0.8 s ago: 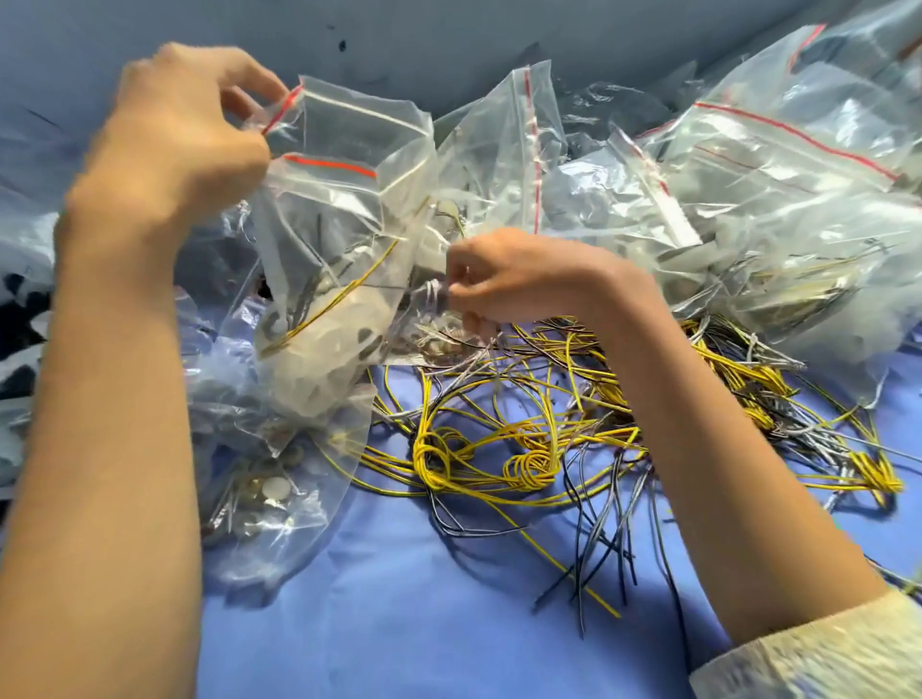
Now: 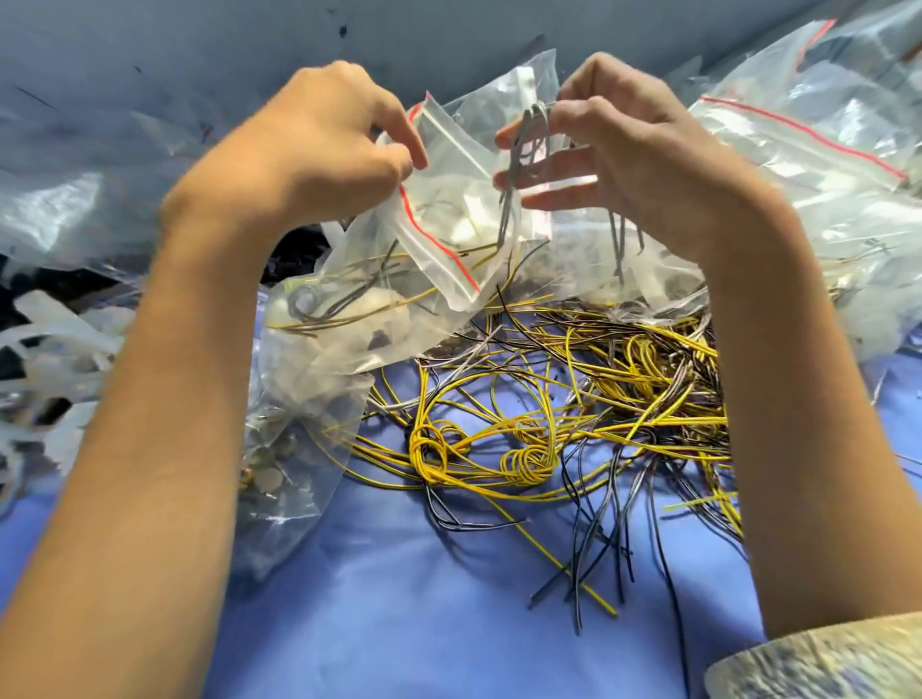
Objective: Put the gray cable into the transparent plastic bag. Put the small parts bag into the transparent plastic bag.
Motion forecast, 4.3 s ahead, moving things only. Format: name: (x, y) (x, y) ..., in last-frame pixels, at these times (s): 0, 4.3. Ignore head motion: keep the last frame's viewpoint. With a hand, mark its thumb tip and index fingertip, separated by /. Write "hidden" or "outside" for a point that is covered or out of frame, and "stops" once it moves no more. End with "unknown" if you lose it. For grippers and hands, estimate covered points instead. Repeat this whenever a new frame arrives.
large transparent zip bag with yellow cable and white parts: (389, 281) (479, 308)
gray cable bundle: (530, 166) (457, 316)
left hand: (395, 150)/(434, 158) (284, 360)/(291, 328)
right hand: (540, 121)/(558, 123) (534, 184)/(515, 208)

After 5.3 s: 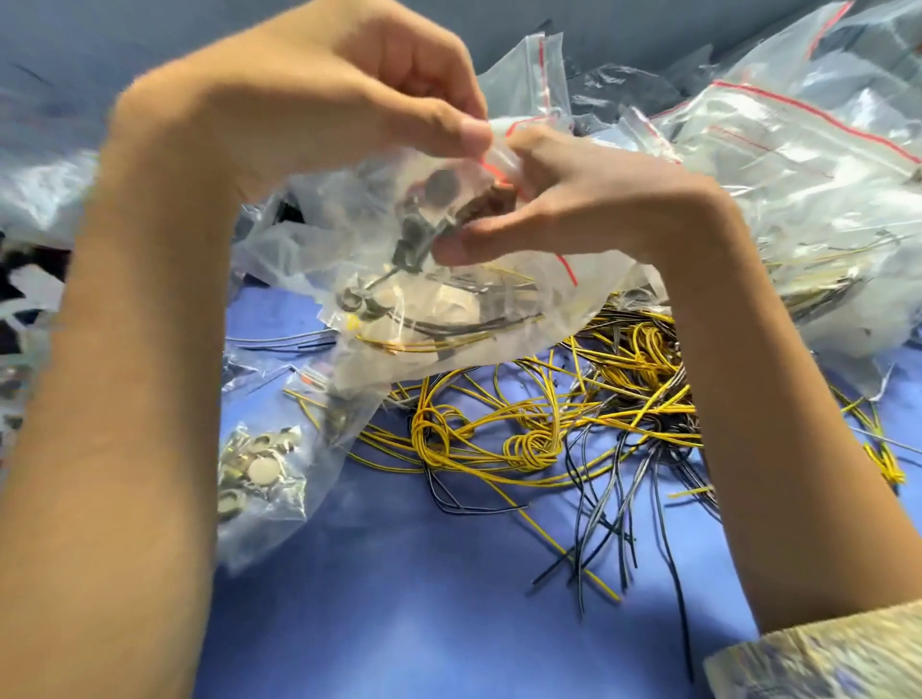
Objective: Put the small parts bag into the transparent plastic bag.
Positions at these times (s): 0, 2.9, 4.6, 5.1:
large transparent zip bag with yellow cable and white parts: (461, 288) (433, 294) (428, 292) (438, 303)
gray cable bundle: (425, 310) (412, 298) (378, 305) (466, 294)
small zip bag of gray metal clips: hidden (491, 129) (436, 270) (448, 239)
left hand: (482, 152)/(466, 166) (406, 238)/(443, 215) (440, 253)/(413, 252) (443, 195)/(430, 235)
right hand: (420, 250)/(451, 223) (548, 70)/(563, 72) (512, 143)/(459, 198) (492, 142)/(488, 209)

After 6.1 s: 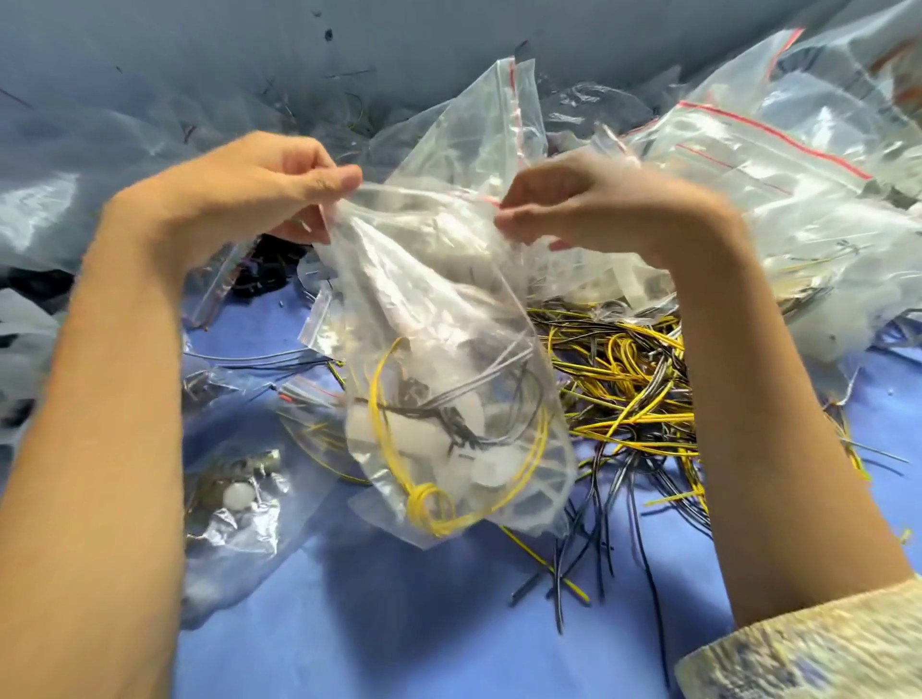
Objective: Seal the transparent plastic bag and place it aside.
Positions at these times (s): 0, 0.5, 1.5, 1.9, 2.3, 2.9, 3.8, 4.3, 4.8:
large transparent zip bag with yellow cable and white parts: (447, 368) (449, 370) (453, 374) (448, 379) (445, 383) (448, 387) (463, 388) stops
gray cable bundle: (468, 411) (464, 405) (463, 434) (460, 437) (459, 440) (462, 428) (477, 424) stops
small zip bag of gray metal clips: (432, 310) (432, 316) (438, 323) (434, 326) (435, 326) (445, 335) (458, 332) stops
left hand: (368, 171)/(344, 204) (342, 208)/(326, 205) (366, 219)/(370, 221) (390, 222)/(384, 236) (374, 221)/(366, 235) (372, 238)/(355, 253) (410, 236)/(402, 245) (426, 239)/(421, 243) (439, 245)/(435, 249)
right hand: (490, 220)/(499, 237) (512, 244)/(515, 256) (516, 215)/(508, 224) (518, 220)/(518, 239) (515, 217)/(522, 238) (523, 239)/(531, 259) (503, 259)/(507, 269) (503, 256)/(500, 261) (491, 261)/(487, 265)

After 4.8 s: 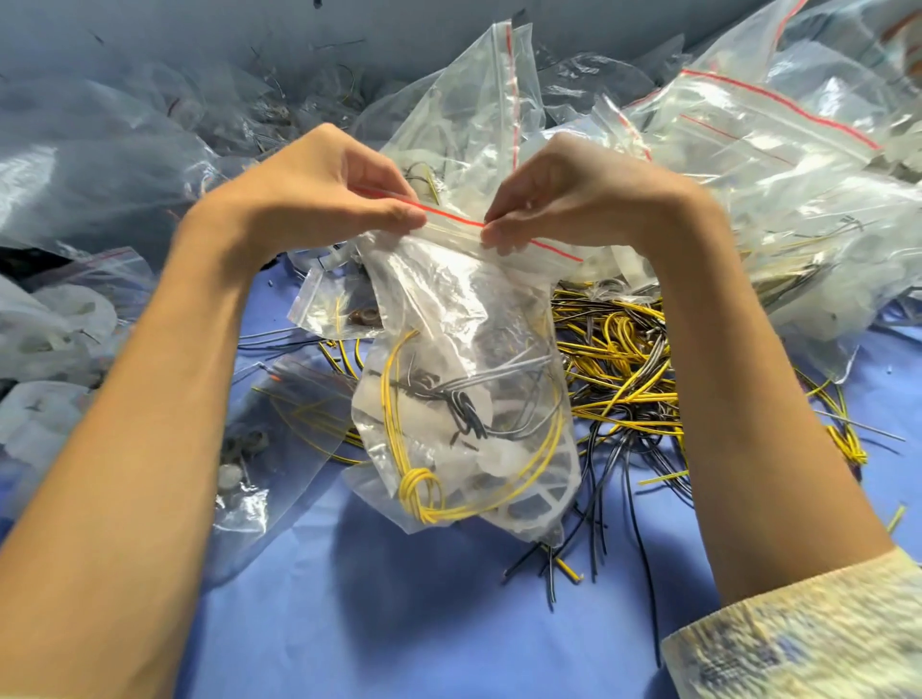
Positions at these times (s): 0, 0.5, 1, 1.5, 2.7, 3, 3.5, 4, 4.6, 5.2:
large transparent zip bag with yellow cable and white parts: (461, 372) (463, 372) (462, 375) (463, 376) (444, 364) (436, 362) (427, 358) (448, 351) (326, 281) (374, 159)
gray cable bundle: (475, 401) (472, 401) (474, 403) (475, 404) (462, 417) (452, 413) (442, 404) (464, 392) (328, 380) hidden
small zip bag of gray metal clips: (458, 310) (461, 311) (462, 313) (459, 315) (436, 310) (430, 309) (419, 303) (432, 299) (317, 250) (355, 151)
left hand: (430, 219)/(427, 223) (436, 227)/(433, 229) (447, 227)/(455, 226) (459, 220)/(463, 222) (385, 187)/(371, 199) (352, 180)/(343, 192) (332, 176)/(312, 207) (375, 146)/(371, 156) (291, 16)/(278, 16) (361, 206)/(326, 134)
right hand: (484, 236)/(481, 240) (482, 236)/(474, 236) (471, 231)/(467, 238) (456, 225)/(448, 226) (492, 219)/(503, 233) (505, 213)/(521, 233) (522, 212)/(538, 232) (438, 274)/(508, 277) (363, 125)/(395, 163) (426, 156)/(407, 151)

